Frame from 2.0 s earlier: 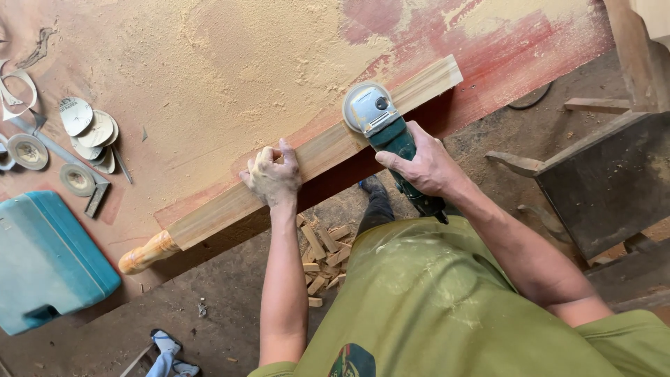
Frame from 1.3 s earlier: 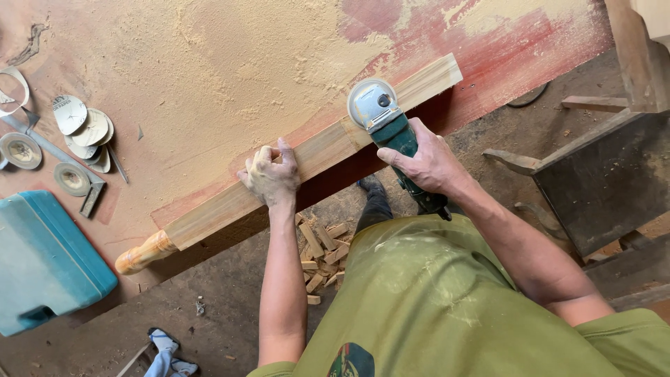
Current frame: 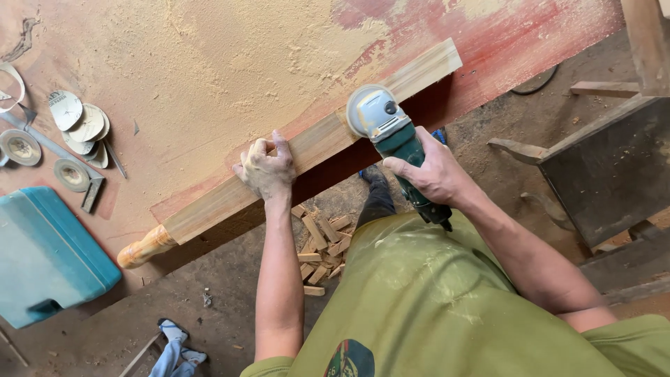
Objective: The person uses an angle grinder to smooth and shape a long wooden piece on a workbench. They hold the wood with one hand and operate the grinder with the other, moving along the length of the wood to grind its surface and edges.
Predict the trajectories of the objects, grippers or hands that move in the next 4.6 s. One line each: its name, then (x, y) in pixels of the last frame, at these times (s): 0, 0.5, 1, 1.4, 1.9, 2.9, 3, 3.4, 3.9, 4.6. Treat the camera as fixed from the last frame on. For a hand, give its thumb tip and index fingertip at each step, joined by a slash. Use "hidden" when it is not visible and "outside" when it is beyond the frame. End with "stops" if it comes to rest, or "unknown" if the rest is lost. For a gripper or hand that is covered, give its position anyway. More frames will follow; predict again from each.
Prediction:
teal angle grinder: (398, 148) (395, 151) (407, 144) (403, 152) (399, 160) (412, 152) (408, 155) (399, 159) (401, 159) (409, 149)
right hand: (383, 160)/(402, 148) (381, 163)/(399, 150) (391, 159)/(412, 143) (392, 166)/(408, 153) (388, 173)/(403, 158) (401, 167)/(417, 150) (398, 169)/(411, 153) (388, 173)/(403, 158) (389, 174)/(402, 153) (395, 165)/(412, 150)

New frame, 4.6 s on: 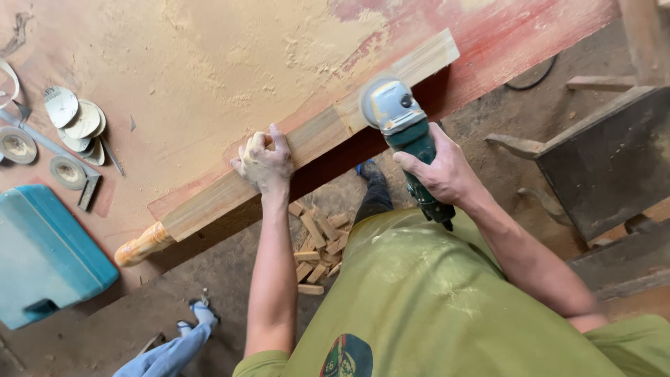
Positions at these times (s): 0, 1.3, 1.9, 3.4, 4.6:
teal angle grinder: (407, 140) (588, 242) (503, 266) (446, 259) (436, 253)
long wooden leg with turned end: (293, 149) outside (380, 284) (406, 272) (411, 273)
left hand: (276, 128)/(275, 146) (368, 234)/(343, 231) (356, 280)/(335, 278) (398, 297)/(388, 296) (408, 295)/(400, 296)
right hand: (393, 156)/(411, 142) (575, 247)/(571, 227) (486, 279)/(497, 261) (439, 275)/(445, 254) (433, 269)/(438, 249)

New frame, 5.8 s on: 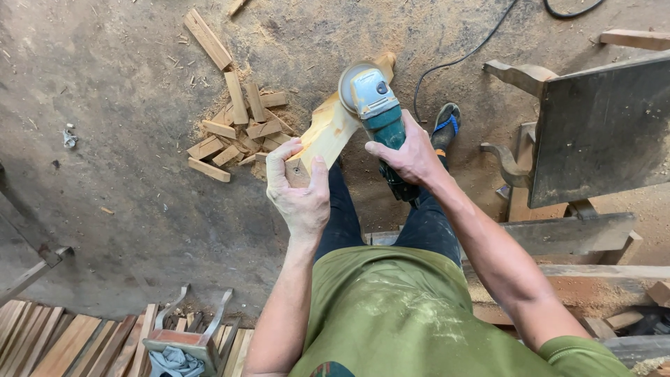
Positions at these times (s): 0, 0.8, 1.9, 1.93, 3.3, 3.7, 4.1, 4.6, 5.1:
teal angle grinder: (383, 126) (392, 123) (392, 124) (392, 124) (398, 130) (391, 128) (396, 124) (396, 135) (396, 137)
long wooden leg with turned end: (335, 118) (339, 117) (344, 120) stops
right hand: (368, 145)/(389, 124) (376, 141)/(397, 122) (376, 143)/(397, 122) (377, 142)/(398, 122) (383, 148)/(404, 130) (376, 145)/(397, 127) (381, 142)/(402, 123) (383, 155)/(404, 135) (384, 155)/(404, 136)

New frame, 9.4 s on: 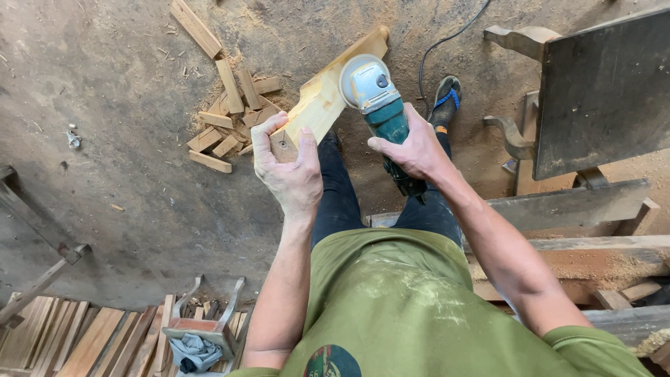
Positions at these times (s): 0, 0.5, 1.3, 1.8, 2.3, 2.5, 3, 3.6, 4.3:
teal angle grinder: (384, 118) (391, 116) (390, 109) (394, 113) (387, 120) (390, 120) (425, 121) (510, 143) (520, 155)
long wooden leg with turned end: (327, 92) (326, 92) (329, 92) (328, 91) (329, 94) (328, 95) (319, 91) (324, 108) (334, 91)
left hand: (302, 128)/(284, 124) (301, 126)/(284, 122) (304, 126)/(287, 122) (303, 126)/(286, 121) (303, 125)/(287, 120) (303, 124)/(286, 119) (299, 121)/(238, 114) (296, 122)/(234, 111) (342, 97)/(304, 82)
right hand: (371, 142)/(391, 119) (379, 137)/(400, 116) (378, 131)/(398, 109) (382, 135)/(402, 114) (375, 143)/(394, 120) (378, 141)/(397, 119) (405, 140)/(427, 116) (481, 159)/(506, 140) (491, 167)/(514, 145)

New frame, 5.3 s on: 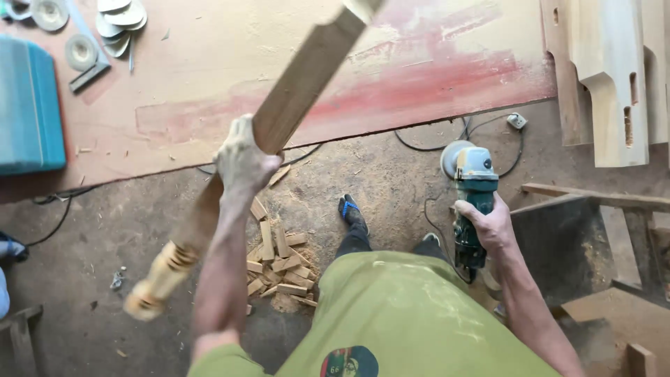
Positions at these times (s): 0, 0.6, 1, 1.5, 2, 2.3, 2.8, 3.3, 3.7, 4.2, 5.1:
teal angle grinder: (474, 199) (485, 142) (443, 104) (420, 91) (416, 90) (418, 89) (425, 93) (434, 93) (446, 86) (417, 91) (429, 97)
long wooden leg with turned end: (262, 138) (278, 111) (280, 104) (271, 99) stops
left hand: (274, 156)/(254, 124) (263, 125)/(270, 97) (310, 112)/(306, 78) (305, 109)/(304, 79) stops
right hand: (448, 206)/(462, 200) (464, 150)/(477, 140) (423, 116)/(436, 107) (403, 105)/(413, 95) (398, 104)/(409, 94) (399, 104)/(412, 96) (406, 103)/(424, 96) (415, 104)/(433, 97) (423, 99)/(439, 90) (399, 106)/(411, 95) (409, 109)/(427, 102)

